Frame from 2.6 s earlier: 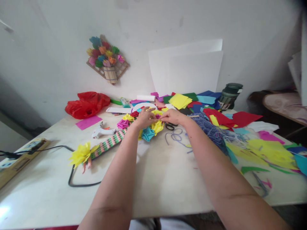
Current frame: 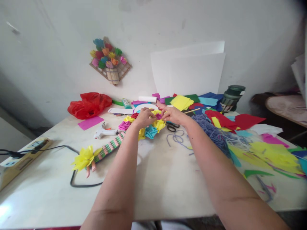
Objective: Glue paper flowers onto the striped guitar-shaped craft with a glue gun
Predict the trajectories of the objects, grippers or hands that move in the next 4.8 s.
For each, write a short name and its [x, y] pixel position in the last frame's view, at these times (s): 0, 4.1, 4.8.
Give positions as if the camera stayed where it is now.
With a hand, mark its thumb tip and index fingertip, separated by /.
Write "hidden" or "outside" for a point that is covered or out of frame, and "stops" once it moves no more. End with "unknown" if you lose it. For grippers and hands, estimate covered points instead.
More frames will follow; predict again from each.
striped guitar-shaped craft with paper flowers: [123, 136] [126, 142] [126, 142]
white glue gun: [106, 132] [100, 109] [124, 101]
left hand: [155, 119]/[156, 120] [111, 118]/[104, 117] [126, 110]/[118, 102]

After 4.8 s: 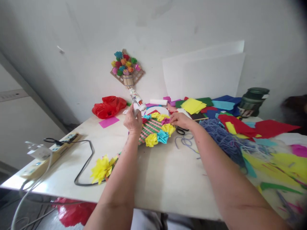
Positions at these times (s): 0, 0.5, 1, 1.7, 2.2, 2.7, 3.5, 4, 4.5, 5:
white glue gun: [137, 103] [142, 101] [148, 112] [152, 117] [154, 121] [155, 120] [155, 120] [155, 120] [152, 118] [151, 116]
left hand: [139, 112]/[132, 105] [147, 106]/[147, 106] [154, 117]/[154, 117] [156, 125]/[155, 129] [158, 128]/[156, 133] [159, 127]/[155, 133] [160, 128]/[154, 133] [160, 128]/[154, 134] [158, 126]/[150, 132] [155, 125]/[149, 130]

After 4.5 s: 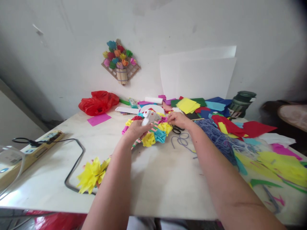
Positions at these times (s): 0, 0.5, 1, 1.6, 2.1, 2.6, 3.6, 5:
white glue gun: [150, 117] [148, 114] [151, 113] [149, 111] [149, 112] [149, 112] [148, 112] [163, 112]
left hand: [155, 125]/[147, 132] [153, 124]/[146, 129] [151, 123]/[146, 111] [152, 119]/[143, 109] [151, 121]/[143, 110] [152, 121]/[144, 110] [150, 120]/[144, 110] [163, 121]/[152, 103]

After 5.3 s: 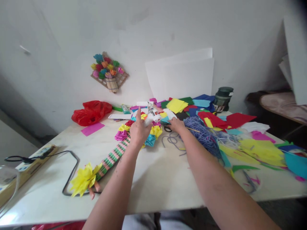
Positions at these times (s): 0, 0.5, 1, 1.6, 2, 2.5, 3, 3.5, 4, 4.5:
striped guitar-shaped craft with paper flowers: [126, 142] [126, 142] [126, 142] [126, 142] [126, 142] [126, 142] [124, 129] [126, 123] [123, 123] [122, 122]
white glue gun: [151, 114] [168, 121] [179, 127] [172, 130] [167, 136] stops
thin wooden stick: [189, 128] hidden hidden hidden hidden hidden [165, 112] [163, 112] [161, 121] [161, 121]
left hand: [150, 123]/[139, 109] [164, 131]/[157, 114] [176, 139]/[170, 124] [170, 135]/[170, 135] [141, 137]/[134, 136] [129, 151]/[119, 145] [120, 138]/[117, 131] [121, 130]/[118, 122] [119, 130]/[115, 122] [118, 129]/[115, 122]
right hand: [167, 125]/[168, 121] [174, 122]/[175, 121] unknown

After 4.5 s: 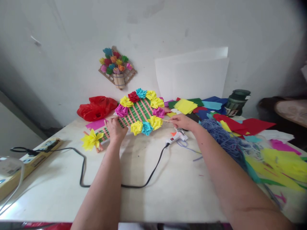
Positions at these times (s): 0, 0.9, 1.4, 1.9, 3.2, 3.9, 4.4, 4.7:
thin wooden stick: [170, 121] [171, 117] [168, 117] [169, 119] [158, 118] stops
right hand: [170, 122]/[170, 125] [170, 120]/[173, 124] [168, 117]/[169, 122] [168, 120]/[170, 125] [154, 119]/[154, 120] [151, 124]/[150, 126] [153, 124]/[153, 126] [155, 125]/[151, 127]

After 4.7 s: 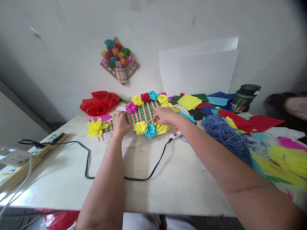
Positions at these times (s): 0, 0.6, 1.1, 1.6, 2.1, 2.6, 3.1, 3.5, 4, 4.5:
thin wooden stick: [161, 115] [161, 115] [160, 117] [159, 120] [159, 120] [159, 121] [159, 120] [160, 116] [160, 112] [166, 110]
right hand: [158, 120]/[155, 122] [156, 121]/[156, 122] [155, 123]/[155, 122] [157, 125]/[156, 125] [157, 128]/[156, 127] [158, 127]/[157, 128] [156, 128]/[155, 129] [157, 120]/[153, 119] [157, 112]/[160, 114] [164, 115]/[167, 116]

